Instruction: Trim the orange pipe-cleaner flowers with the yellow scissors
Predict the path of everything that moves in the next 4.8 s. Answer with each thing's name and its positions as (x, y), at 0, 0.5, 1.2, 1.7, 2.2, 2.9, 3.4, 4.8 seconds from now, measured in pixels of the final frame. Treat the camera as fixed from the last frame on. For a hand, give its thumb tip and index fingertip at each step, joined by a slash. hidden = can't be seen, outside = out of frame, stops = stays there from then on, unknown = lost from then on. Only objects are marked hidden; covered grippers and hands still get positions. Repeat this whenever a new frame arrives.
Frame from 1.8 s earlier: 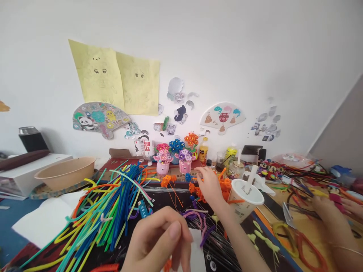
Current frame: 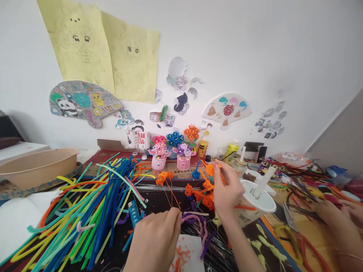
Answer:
orange pipe-cleaner flower: (212, 170) (205, 163) (180, 205) (179, 206) (175, 197) (173, 202) (173, 201) (176, 186)
left hand: (176, 215)/(177, 226) (174, 218)/(178, 231) (180, 215)/(179, 211) (176, 214)/(176, 212) (170, 208)/(171, 211) stops
right hand: (219, 168)/(216, 163) (211, 167)/(209, 163) (193, 177)/(190, 176) (197, 175)/(194, 175) (169, 198)/(170, 197) (169, 209)/(169, 199) (169, 199)/(166, 197) (173, 191)/(168, 188)

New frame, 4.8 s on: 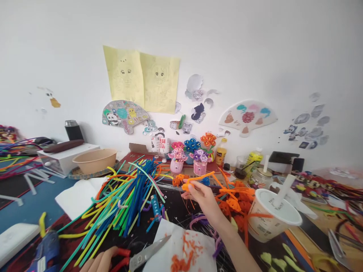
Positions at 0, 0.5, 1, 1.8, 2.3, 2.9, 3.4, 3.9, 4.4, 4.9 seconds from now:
yellow and red handled scissors: hidden hidden (154, 209) (175, 202) (174, 203) (173, 204) (173, 207) (167, 241) outside outside
orange pipe-cleaner flower: (191, 182) (193, 182) (197, 181) (197, 182) (195, 183) (196, 183) (197, 183) (193, 226) (193, 241) (195, 238)
right hand: (189, 185)/(184, 184) (190, 186)/(186, 184) (194, 187)/(188, 184) (193, 192)/(189, 195) (193, 192)/(191, 198) (194, 191)/(189, 191) (194, 193)/(189, 194) (191, 231)/(187, 235) (190, 252)/(186, 260) (194, 246)/(189, 249)

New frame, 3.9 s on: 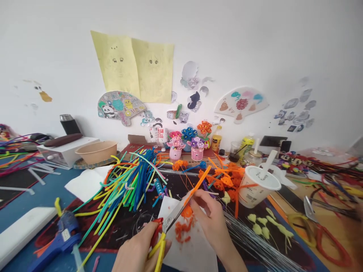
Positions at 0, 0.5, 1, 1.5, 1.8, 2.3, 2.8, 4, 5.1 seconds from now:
yellow and red handled scissors: (170, 211) (166, 243) (170, 240) (172, 239) (172, 240) (174, 235) (174, 197) (180, 175) (164, 193)
orange pipe-cleaner flower: (192, 196) (192, 208) (194, 205) (195, 204) (195, 205) (197, 203) (223, 186) (227, 189) (203, 193)
white tissue with orange fuzz: (187, 236) (187, 236) (187, 236) (187, 236) (187, 236) (187, 236) (187, 236) (186, 208) (186, 200)
right hand: (190, 199)/(187, 203) (189, 215)/(187, 221) (193, 211)/(189, 214) (196, 209)/(191, 212) (196, 209)/(192, 215) (198, 206)/(194, 207) (223, 190)/(221, 192) (226, 191)/(225, 193) (202, 191)/(202, 195)

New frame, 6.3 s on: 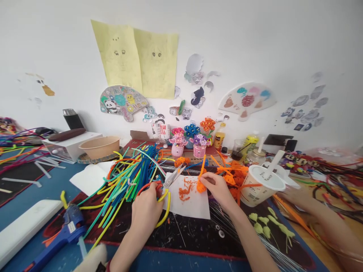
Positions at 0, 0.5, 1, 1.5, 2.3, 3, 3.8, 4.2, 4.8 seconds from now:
yellow and red handled scissors: (165, 187) (159, 185) (166, 190) (173, 203) (177, 202) (177, 201) (179, 202) (178, 198) (182, 197)
left hand: (158, 195)/(158, 192) (159, 192)/(154, 189) (168, 197)/(163, 200) (174, 212)/(169, 213) (181, 209)/(174, 217) (181, 209)/(175, 219) (182, 207)/(176, 221) (182, 205)/(175, 217) (185, 205)/(179, 214)
right hand: (200, 179)/(200, 183) (205, 179)/(204, 181) (202, 179)/(203, 182) (196, 183)/(195, 186) (199, 182)/(197, 184) (199, 182)/(197, 184) (199, 182)/(197, 185) (204, 177)/(201, 181) (208, 175)/(208, 178)

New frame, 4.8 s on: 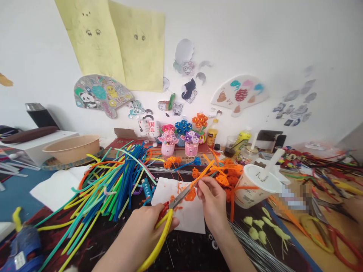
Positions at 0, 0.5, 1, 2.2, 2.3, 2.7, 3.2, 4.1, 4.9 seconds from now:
yellow and red handled scissors: (170, 208) (171, 213) (172, 217) (173, 217) (174, 218) (174, 216) (174, 216) (164, 218) (170, 217)
orange pipe-cleaner flower: (195, 184) (190, 189) (189, 191) (188, 191) (189, 191) (188, 192) (188, 192) (184, 195) (186, 195)
left hand: (173, 219)/(165, 230) (173, 224)/(165, 231) (171, 227)/(166, 231) (177, 229)/(170, 234) (179, 229)/(169, 233) (179, 226)/(168, 230) (178, 234)/(172, 219) (170, 223)/(161, 245) (172, 226)/(166, 231)
right hand: (200, 181)/(199, 183) (196, 185)/(195, 189) (194, 187)/(192, 192) (193, 186)/(193, 190) (193, 186)/(194, 190) (192, 187)/(192, 192) (193, 187)/(192, 192) (189, 187)/(187, 192) (191, 187)/(192, 192)

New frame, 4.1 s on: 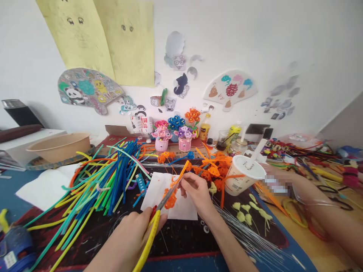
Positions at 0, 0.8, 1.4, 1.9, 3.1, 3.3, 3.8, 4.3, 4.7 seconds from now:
orange pipe-cleaner flower: (176, 187) (178, 186) (177, 196) (174, 190) stops
left hand: (163, 213)/(156, 234) (166, 216)/(160, 221) (160, 224)/(154, 232) (158, 220)/(153, 230) (157, 216)/(152, 230) (156, 216)/(151, 229) (157, 225)/(157, 221) (159, 223)/(157, 219) (160, 222)/(157, 222)
right hand: (180, 179)/(179, 183) (183, 179)/(184, 183) (193, 170)/(191, 174) (192, 172)/(190, 174) (187, 175)/(187, 179) (187, 175)/(186, 180) (189, 176)/(189, 176) stops

